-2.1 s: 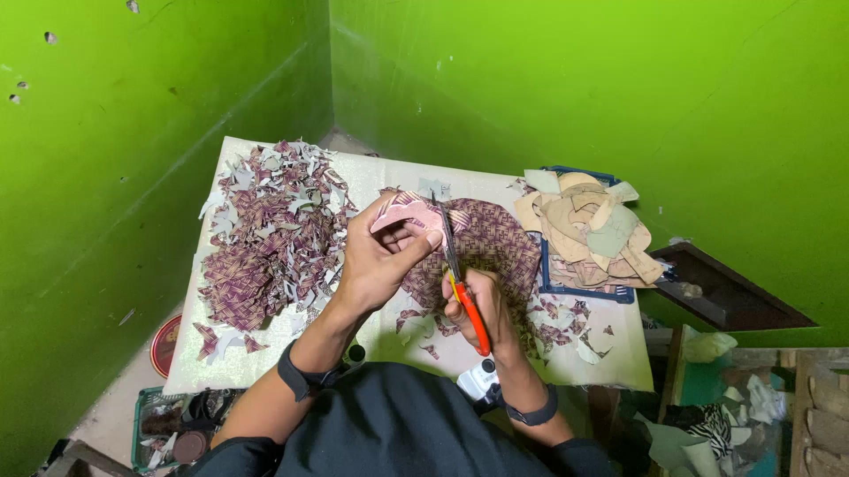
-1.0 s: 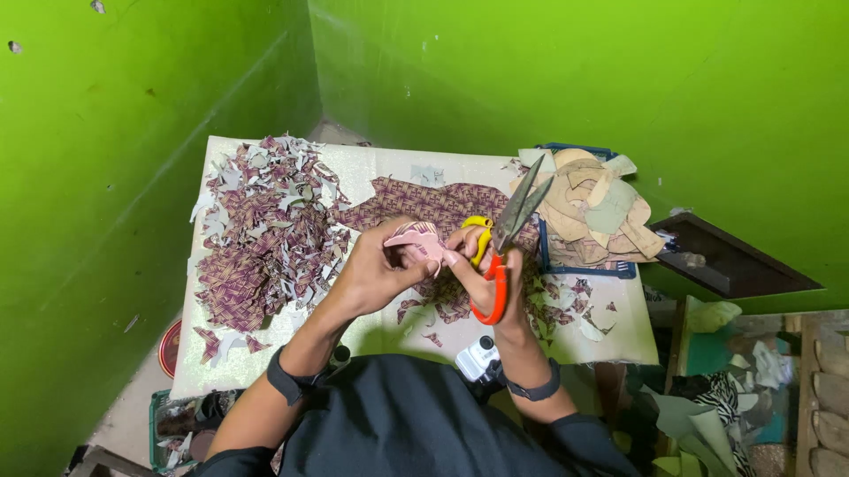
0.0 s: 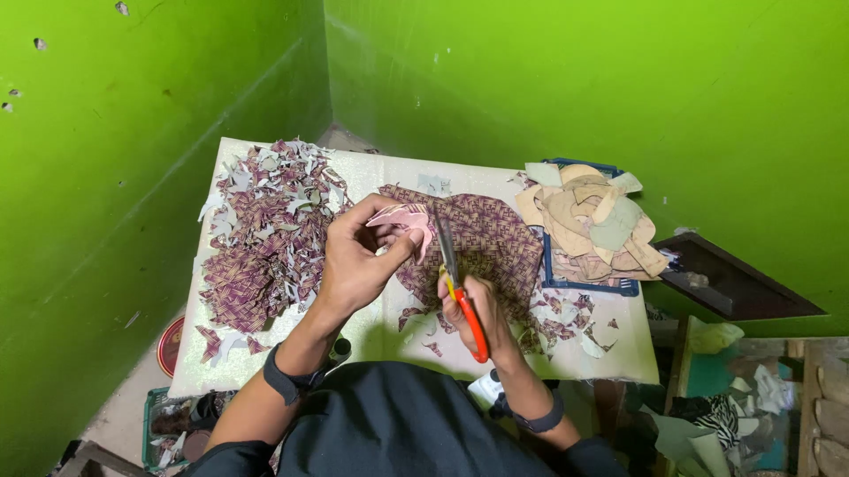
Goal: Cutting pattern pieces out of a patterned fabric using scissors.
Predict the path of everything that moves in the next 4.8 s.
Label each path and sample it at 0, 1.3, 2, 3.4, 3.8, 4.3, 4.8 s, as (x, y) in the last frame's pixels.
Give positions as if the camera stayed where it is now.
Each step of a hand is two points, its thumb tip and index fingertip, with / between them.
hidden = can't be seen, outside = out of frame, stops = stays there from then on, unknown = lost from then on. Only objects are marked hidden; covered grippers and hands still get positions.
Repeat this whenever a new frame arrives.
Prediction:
scissors with orange and yellow handles: (455, 285) (454, 286) (504, 256) (446, 292) (449, 293) (449, 290) (456, 283)
small pink pattern template: (411, 223) (424, 233) (430, 259) (418, 233) (416, 235) (422, 242) (428, 246)
small purple patterned fabric piece: (415, 209) (430, 221) (423, 248) (416, 220) (416, 221) hidden hidden
left hand: (418, 234)/(410, 217) (433, 247)/(426, 228) (433, 280)/(436, 263) (418, 249)/(405, 228) (415, 250)/(404, 227) (423, 257)/(416, 236) (428, 261)/(421, 240)
right hand: (444, 303)/(446, 296) (451, 314)/(442, 299) (454, 272)/(465, 267) (443, 320)/(437, 303) (452, 322)/(448, 313) (444, 322)/(441, 302) (436, 301)/(445, 301)

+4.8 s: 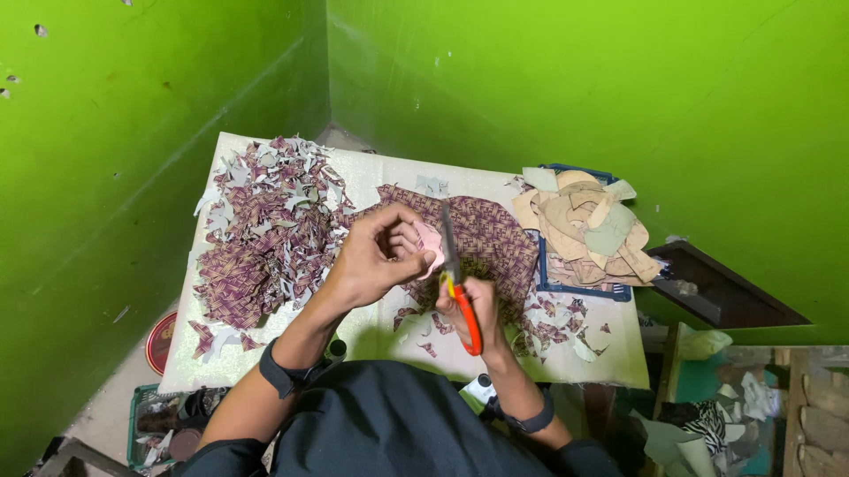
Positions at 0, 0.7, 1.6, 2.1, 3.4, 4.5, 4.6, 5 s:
scissors with orange and yellow handles: (456, 282) (500, 263) (452, 294) (452, 293) (496, 267) (491, 260) (491, 260) (503, 246)
small pink pattern template: (431, 244) (445, 270) (431, 246) (430, 246) (443, 269) (435, 252) (432, 252) (439, 275)
left hand: (431, 259)/(425, 237) (442, 272)/(439, 264) (426, 247)/(425, 237) (427, 247)/(423, 239) (437, 269)/(438, 261) (429, 245)/(424, 225) (427, 245)/(421, 223) (432, 271)/(441, 249)
right hand: (436, 299)/(445, 300) (454, 271)/(470, 266) (442, 319)/(441, 303) (446, 318)/(445, 309) (452, 290)/(467, 279) (453, 271)/(468, 265) (451, 272)/(467, 266) (457, 255)/(474, 252)

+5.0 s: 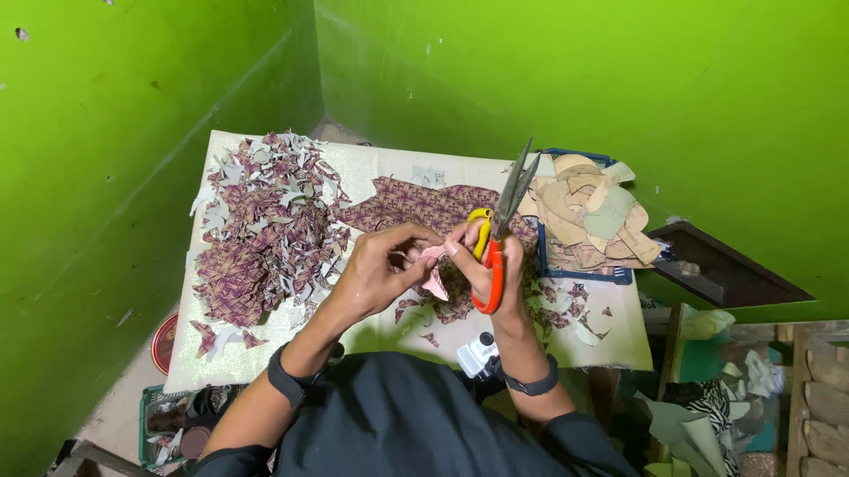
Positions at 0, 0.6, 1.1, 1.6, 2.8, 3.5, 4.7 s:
scissors with orange and yellow handles: (497, 236) (506, 232) (508, 234) (513, 234) (458, 295) (455, 295) (451, 294)
small pink pattern template: (434, 268) (436, 262) (437, 261) (434, 263) (408, 228) (411, 234) (411, 238)
small purple patterned fabric piece: hidden hidden hidden (451, 259) (419, 224) (423, 227) hidden
left hand: (427, 264)/(435, 241) (440, 286)/(442, 248) (439, 283)/(446, 248) (439, 285)/(453, 241) (415, 250)/(421, 190) (419, 254)/(427, 195) (423, 263)/(426, 198)
right hand: (452, 247)/(469, 243) (461, 235)/(480, 236) (464, 234)/(483, 236) (467, 237)/(484, 239) (445, 313)/(449, 301) (439, 312)/(448, 303) (448, 330)/(451, 312)

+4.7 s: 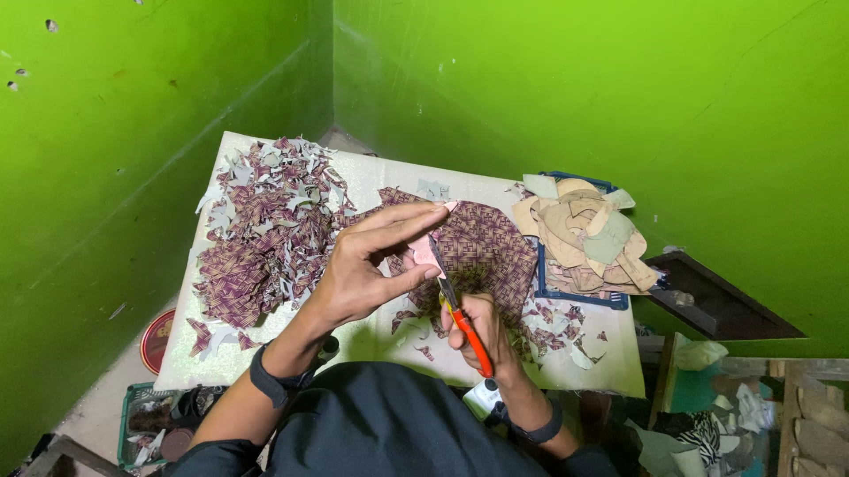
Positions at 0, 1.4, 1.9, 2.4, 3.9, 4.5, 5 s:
scissors with orange and yellow handles: (455, 307) (484, 322) (482, 317) (477, 319) (469, 318) (472, 302) (462, 257)
small pink pattern template: (423, 249) (396, 256) (404, 269) (403, 275) (415, 282) (400, 215) (421, 232)
small purple patterned fabric piece: hidden (405, 263) (414, 279) (412, 287) (411, 295) (412, 221) (432, 238)
left hand: (433, 274)/(441, 212) (363, 286)/(424, 253) (370, 296)/(437, 275) (376, 306)/(441, 285) (382, 306)/(449, 297) (393, 246)/(433, 192) (418, 245)/(413, 199)
right hand: (452, 342)/(454, 326) (508, 352)/(486, 335) (482, 338)/(487, 329) (479, 347)/(486, 334) (505, 351)/(484, 336) (491, 335)/(462, 316) (429, 273)/(449, 270)

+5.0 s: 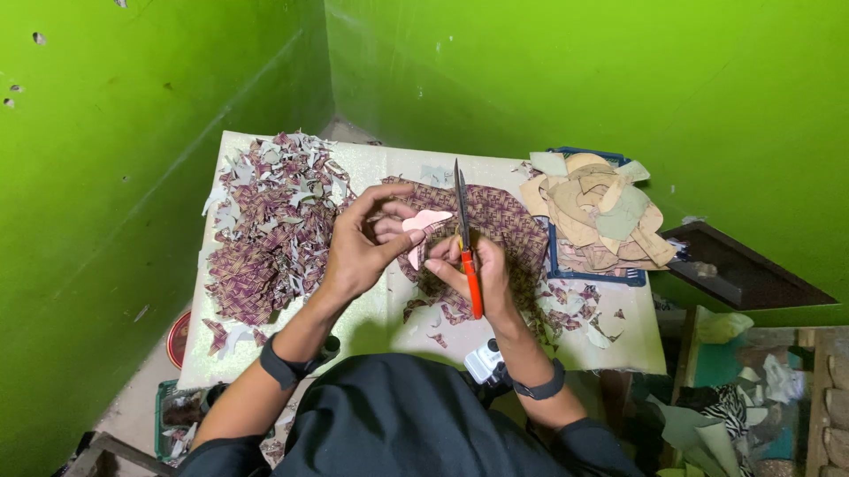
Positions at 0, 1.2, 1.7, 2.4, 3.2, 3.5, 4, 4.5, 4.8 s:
scissors with orange and yellow handles: (466, 246) (463, 271) (458, 295) (456, 294) (444, 287) stops
small pink pattern template: (421, 224) (390, 231) (380, 228) (383, 231) (400, 242) (400, 242) (397, 243) (406, 243) (421, 240)
small purple patterned fabric piece: (432, 229) (406, 224) (390, 217) (393, 223) (414, 238) (411, 237) (406, 231) (413, 230) (426, 233)
left hand: (419, 238)/(411, 191) (401, 232)/(398, 225) (389, 231)/(386, 221) (393, 236)/(387, 226) (409, 249)/(403, 236) (409, 252)/(405, 242) (405, 249)/(402, 241) (413, 247)/(412, 241) (427, 245)/(426, 241)
right hand: (432, 265)/(453, 261) (447, 283)/(466, 273) (451, 314)/(479, 307) (448, 311)/(473, 308) (431, 307)/(465, 299) (429, 308)/(464, 298) (432, 310)/(461, 294) (436, 307)/(470, 299) (437, 303)/(467, 303)

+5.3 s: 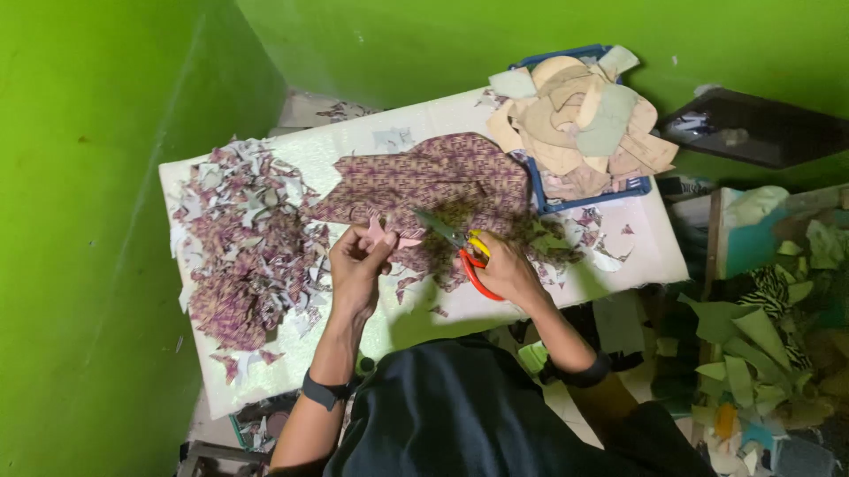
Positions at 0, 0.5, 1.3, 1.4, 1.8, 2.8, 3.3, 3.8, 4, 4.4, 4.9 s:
scissors with orange and yellow handles: (464, 245) (475, 270) (490, 266) (497, 256) stops
small pink pattern template: (383, 237) (416, 215) (421, 226) (418, 234) (375, 246) (254, 296) (266, 288) (277, 281) (275, 276) (368, 270) (499, 248)
small purple patterned fabric piece: (385, 232) (395, 231) (410, 230) (405, 238) (362, 251) (195, 313) (174, 315) hidden hidden hidden hidden
left hand: (390, 237)/(382, 240) (421, 219)/(420, 221) (426, 230)/(417, 237) (425, 235)/(416, 242) (372, 256)/(367, 263) (210, 303)/(208, 306) (174, 305)/(172, 307) (198, 303)/(217, 314) (265, 299)/(268, 295) (344, 278)/(347, 275) (429, 260)/(418, 250)
right hand: (457, 262)/(475, 237) (496, 268)/(489, 265) (460, 246)/(455, 236) (451, 242)/(439, 229) (393, 235)/(387, 232) (214, 288)/(216, 290) (206, 290)/(211, 278) (251, 261)/(249, 251) (266, 260)/(264, 246) (375, 260)/(376, 245) (508, 238)/(506, 229)

